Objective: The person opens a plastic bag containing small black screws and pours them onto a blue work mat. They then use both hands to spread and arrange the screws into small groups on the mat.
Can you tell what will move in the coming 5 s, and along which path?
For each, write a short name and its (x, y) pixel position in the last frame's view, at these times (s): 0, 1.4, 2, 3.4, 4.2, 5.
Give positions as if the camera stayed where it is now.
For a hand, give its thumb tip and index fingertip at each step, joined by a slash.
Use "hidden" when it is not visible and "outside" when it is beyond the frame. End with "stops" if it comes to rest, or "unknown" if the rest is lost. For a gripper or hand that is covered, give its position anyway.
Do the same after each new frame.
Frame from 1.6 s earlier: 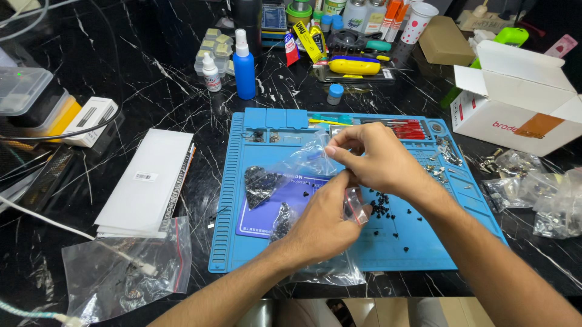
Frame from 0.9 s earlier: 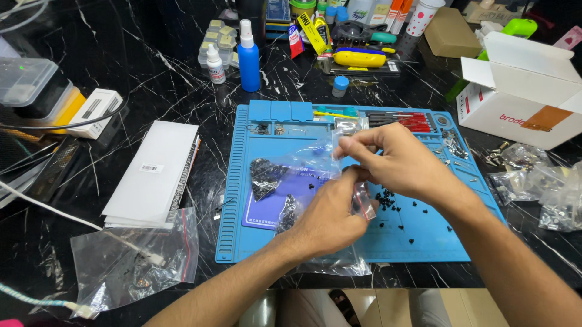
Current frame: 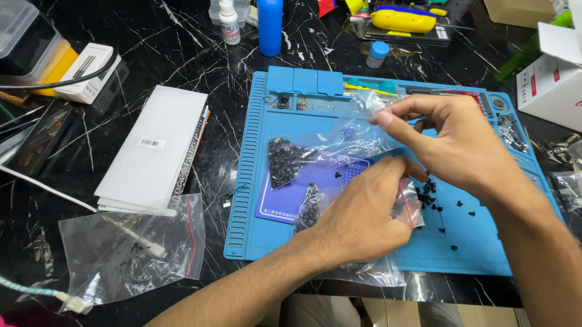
clear plastic bag of black screws: (323, 150) (316, 151) (314, 151) (310, 155) (304, 155) (315, 157)
small zip bag with red seal: (406, 203) (408, 209) (411, 210) (417, 221) (413, 224) (412, 224)
left hand: (400, 217)/(422, 181) (399, 220)/(393, 216) (404, 217)/(400, 208) (403, 226)/(397, 218) (416, 221)/(398, 214) (412, 228)/(388, 224)
right hand: (378, 116)/(377, 130) (346, 155)/(318, 161) (338, 160)/(319, 160) (323, 164)/(319, 159) (324, 162)/(322, 157) (353, 156)/(349, 156)

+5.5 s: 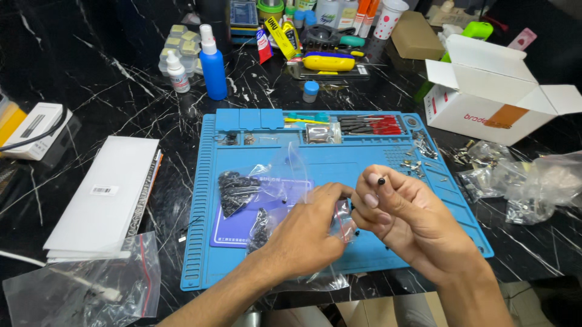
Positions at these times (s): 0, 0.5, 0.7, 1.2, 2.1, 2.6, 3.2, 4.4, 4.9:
small zip bag with red seal: (345, 221) (344, 219) (349, 222) (299, 206) (295, 198) (313, 172) (322, 244) (320, 228) (321, 216)
single small black screw: (381, 182) (371, 188) (381, 193) (402, 188) (393, 190) (390, 192) (375, 202) hidden hidden
left hand: (348, 229)/(354, 202) (357, 230)/(358, 197) (363, 236)/(364, 198) (322, 183)/(334, 154) (288, 174)/(340, 145) (345, 195)/(367, 127) (339, 305)/(316, 211) (339, 289)/(330, 206) (355, 227)/(352, 195)
right hand: (377, 181)/(379, 203) (376, 189)/(378, 186) (386, 195)/(389, 193) (407, 191)/(409, 189) (397, 194)/(399, 193) (394, 196)/(396, 195) (378, 206)/(378, 203) (392, 202)/(384, 196) (439, 194)/(437, 187)

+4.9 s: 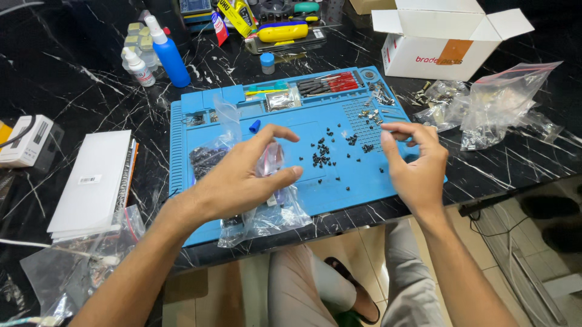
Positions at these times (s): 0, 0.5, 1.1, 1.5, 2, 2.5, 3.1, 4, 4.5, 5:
small zip bag with red seal: (270, 166) (282, 161) (280, 164) (285, 166) (285, 166) (296, 173) (304, 181) (288, 172) (289, 177) (298, 179)
left hand: (298, 169)/(299, 146) (295, 163)/(303, 143) (291, 169)/(293, 148) (293, 174)/(301, 150) (296, 179)/(310, 151) (322, 185)/(318, 156) (326, 187)/(307, 166) (320, 187)/(297, 151) (317, 199)/(295, 162) (318, 210)/(297, 156)
right hand: (385, 134)/(383, 128) (365, 156)/(357, 155) (323, 189)/(322, 174) (320, 182)/(319, 181) (353, 163)/(348, 163) (354, 165)/(350, 165) (314, 171)/(307, 162) (324, 171)/(318, 160) (326, 184)/(304, 181) (310, 177)/(302, 160)

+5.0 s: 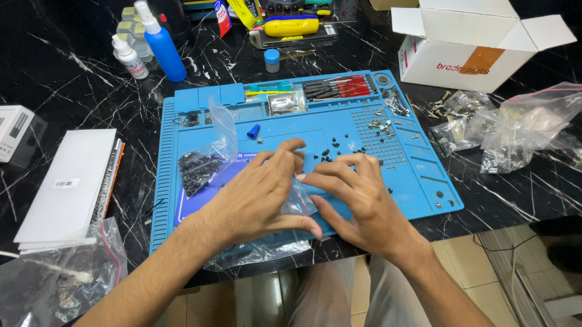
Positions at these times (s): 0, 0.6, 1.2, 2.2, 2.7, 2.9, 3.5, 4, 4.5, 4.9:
pile of small black screws: (326, 156) (326, 156) (326, 156) (326, 156) (326, 156) (326, 156) (326, 156) (326, 156) (326, 156) (324, 171)
left hand: (319, 237)/(299, 173) (314, 213)/(292, 186) (301, 223)/(288, 191) (299, 235)/(294, 193) (301, 239)/(296, 202) (305, 241)/(300, 200) (295, 248)/(301, 184) (304, 248)/(298, 197) (327, 263)/(303, 195) (326, 262)/(304, 194)
right hand: (313, 199)/(304, 180) (326, 203)/(296, 187) (321, 210)/(299, 188) (316, 216)/(300, 192) (343, 175)/(334, 160) (351, 175)/(339, 155) (328, 207)/(304, 192) (332, 197)/(314, 191) (354, 179)/(335, 160) (346, 184)/(324, 163)

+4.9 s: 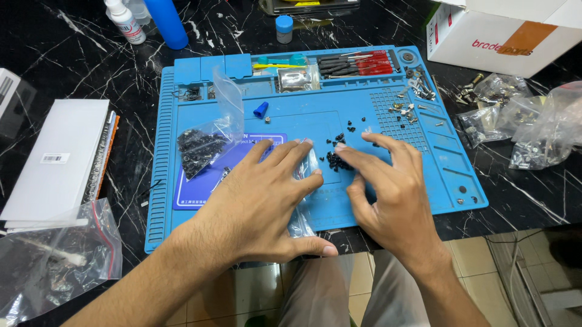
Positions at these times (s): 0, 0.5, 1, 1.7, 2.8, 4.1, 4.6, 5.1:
pile of small black screws: (336, 158) (334, 153) (332, 155) (330, 166) (326, 167) (325, 169) (323, 166) (326, 170)
right hand: (361, 174)/(338, 149) (349, 183)/(325, 160) (346, 181)/(325, 162) (345, 180)/(328, 153) (345, 178)/(328, 158) (361, 172)/(343, 157) (334, 193)/(319, 165) (349, 166)/(348, 162)

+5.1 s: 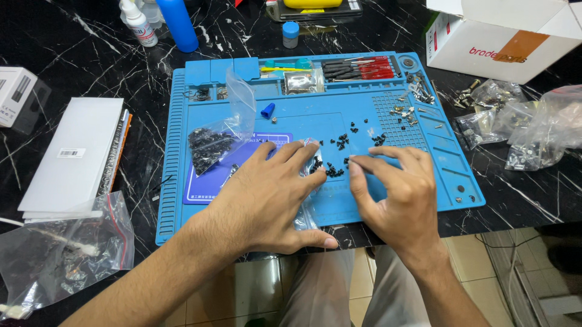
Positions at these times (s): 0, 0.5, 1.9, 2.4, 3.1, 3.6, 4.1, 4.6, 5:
right hand: (353, 164)/(352, 161) (333, 184)/(332, 161) (348, 165)/(353, 135) (341, 183)/(337, 163) (338, 189)/(333, 154) (336, 183)/(334, 141) (350, 171)/(349, 145) (338, 179)/(339, 143) (330, 204)/(324, 165)

